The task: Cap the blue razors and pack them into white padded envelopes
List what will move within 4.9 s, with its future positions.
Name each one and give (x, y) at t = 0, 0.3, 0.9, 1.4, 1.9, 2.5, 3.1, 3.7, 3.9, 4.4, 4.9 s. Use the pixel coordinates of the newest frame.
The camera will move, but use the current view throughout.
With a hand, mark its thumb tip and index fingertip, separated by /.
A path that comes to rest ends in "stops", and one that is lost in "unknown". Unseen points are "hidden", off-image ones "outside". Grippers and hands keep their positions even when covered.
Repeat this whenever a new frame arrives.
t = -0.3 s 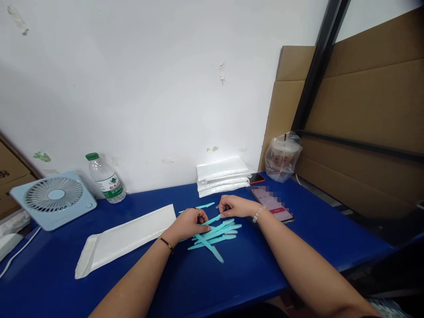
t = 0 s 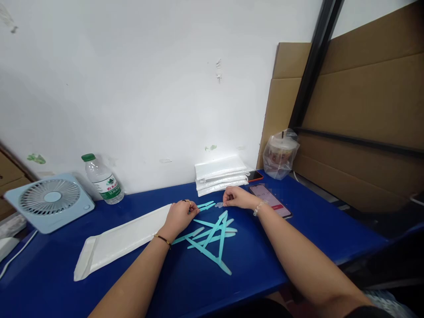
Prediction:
blue razor: hidden hidden hidden hidden hidden (217, 223) (217, 223) (217, 223) (217, 223) (211, 214) (208, 206)
blue razor: hidden hidden hidden hidden (211, 225) (211, 225) (213, 224) (208, 207) hidden hidden hidden
left hand: (199, 210)/(198, 213) (204, 216)/(202, 212) (207, 212)/(205, 218) (208, 220)/(205, 220) (200, 212)/(197, 215) (196, 207)/(194, 210) (195, 208)/(194, 204) (201, 209)/(199, 215) (194, 205)/(193, 207) (210, 216)/(208, 218) (202, 209)/(200, 215)
right hand: (223, 206)/(225, 204) (223, 204)/(223, 204) (222, 211)/(223, 208) (225, 204)/(225, 206) (229, 215)/(227, 213) (221, 206)/(220, 204) (225, 213)/(222, 209) (224, 205)/(224, 205) (226, 202)/(226, 201) (227, 215)/(227, 212) (225, 206)/(226, 205)

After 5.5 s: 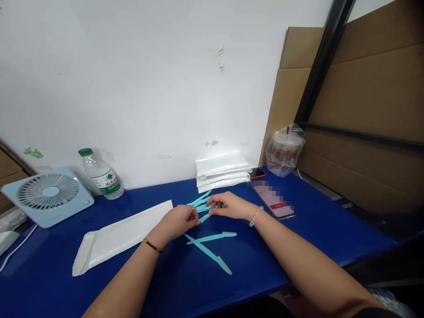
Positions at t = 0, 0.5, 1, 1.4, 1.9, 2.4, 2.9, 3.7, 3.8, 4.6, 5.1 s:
blue razor: (210, 254) (210, 254) (210, 254) (210, 254) (206, 210) (200, 203) (195, 197) (200, 199) (198, 199) (210, 228) (211, 241)
blue razor: (213, 238) (213, 238) (209, 212) hidden hidden hidden hidden hidden hidden hidden hidden
blue razor: (199, 221) (200, 206) hidden hidden hidden hidden hidden hidden hidden hidden hidden
left hand: (198, 221)/(195, 224) (203, 210)/(202, 206) (208, 215)/(206, 217) (200, 212)/(198, 205) (201, 215)/(200, 216) (193, 202)/(192, 204) (194, 200)/(193, 206) (195, 202)/(194, 209) (194, 201)/(194, 208) (208, 226)/(207, 230) (193, 210)/(193, 210)
right hand: (211, 212)/(209, 208) (220, 193)/(220, 193) (219, 210)/(218, 209) (222, 196)/(222, 194) (216, 208)/(215, 208) (222, 187)/(218, 185) (219, 187)/(221, 192) (214, 196)/(213, 193) (214, 193)/(214, 191) (220, 200)/(218, 200) (237, 207)/(231, 206)

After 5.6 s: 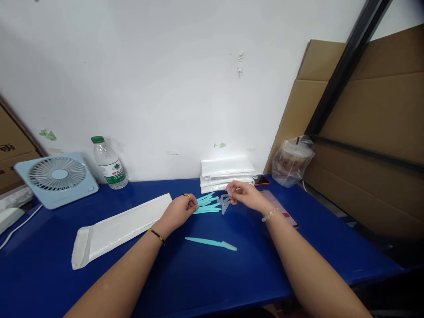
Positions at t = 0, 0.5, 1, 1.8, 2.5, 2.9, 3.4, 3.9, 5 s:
blue razor: hidden (205, 202) (207, 204) (207, 225) stops
blue razor: hidden hidden hidden hidden (202, 202) (208, 208) (206, 215) stops
right hand: (229, 195)/(228, 192) (222, 191)/(224, 190) (219, 196)/(221, 196) (227, 207)/(228, 208) (227, 203)/(228, 204) (223, 209)/(224, 209) (233, 206)/(233, 205) (228, 192)/(225, 189) (222, 201)/(219, 202)

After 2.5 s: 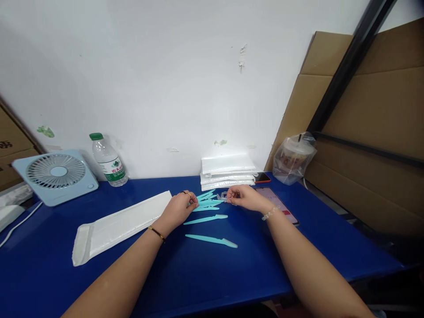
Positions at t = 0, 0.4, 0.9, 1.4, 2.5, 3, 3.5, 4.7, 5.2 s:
blue razor: (202, 200) (209, 206) (207, 213) (208, 215) (208, 215) (208, 215) (208, 215) hidden hidden
right hand: (228, 201)/(229, 202) (224, 207)/(224, 207) (233, 203)/(233, 203) (228, 190)/(225, 187) (222, 199)/(220, 200) (221, 200)/(219, 201) (230, 193)/(225, 193) (230, 185)/(230, 184) (226, 188)/(227, 187)

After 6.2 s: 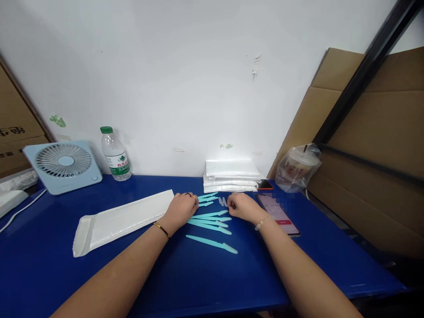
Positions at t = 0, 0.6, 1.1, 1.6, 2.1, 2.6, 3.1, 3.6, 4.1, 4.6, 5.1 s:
left hand: (198, 204)/(196, 207) (200, 202)/(199, 208) (206, 209)/(206, 215) (195, 201)/(195, 203) (199, 207)/(197, 209) (195, 205)/(196, 209) (199, 203)/(198, 205) (203, 207)/(202, 210) (196, 203)/(194, 206) (198, 198)/(196, 204) (198, 197)/(197, 203)
right hand: (232, 209)/(230, 209) (224, 202)/(222, 204) (222, 208)/(220, 210) (235, 202)/(232, 203) (229, 198)/(227, 199) (225, 197)/(226, 198) (227, 197)/(227, 195) (224, 204)/(223, 203) (233, 202)/(231, 204) (227, 201)/(226, 202) (227, 201)/(225, 202)

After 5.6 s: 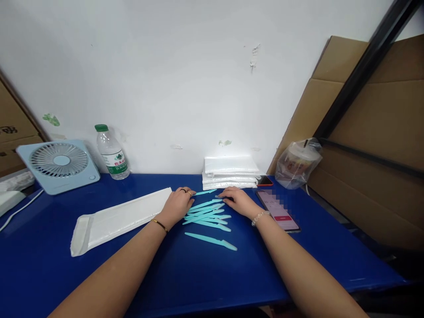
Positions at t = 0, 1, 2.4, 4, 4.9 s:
white padded envelope: (122, 221) (122, 221) (122, 221) (129, 217) (174, 240)
bunch of blue razors: hidden hidden (209, 220) (214, 195) (221, 190)
left hand: (194, 199)/(197, 195) (190, 202)/(191, 204) (203, 226)/(203, 222) (166, 197)/(163, 188) (155, 226)/(182, 202)
right hand: (225, 199)/(219, 198) (225, 191)/(225, 190) (218, 228)/(211, 220) (206, 204)/(210, 207) (213, 198)/(216, 205)

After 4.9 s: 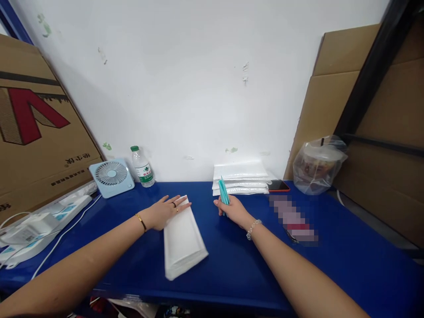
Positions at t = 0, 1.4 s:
white padded envelope: (183, 237) (203, 195)
left hand: (169, 224)/(191, 205) (194, 209)/(197, 198)
right hand: (216, 202)/(220, 209) (229, 179)/(226, 183)

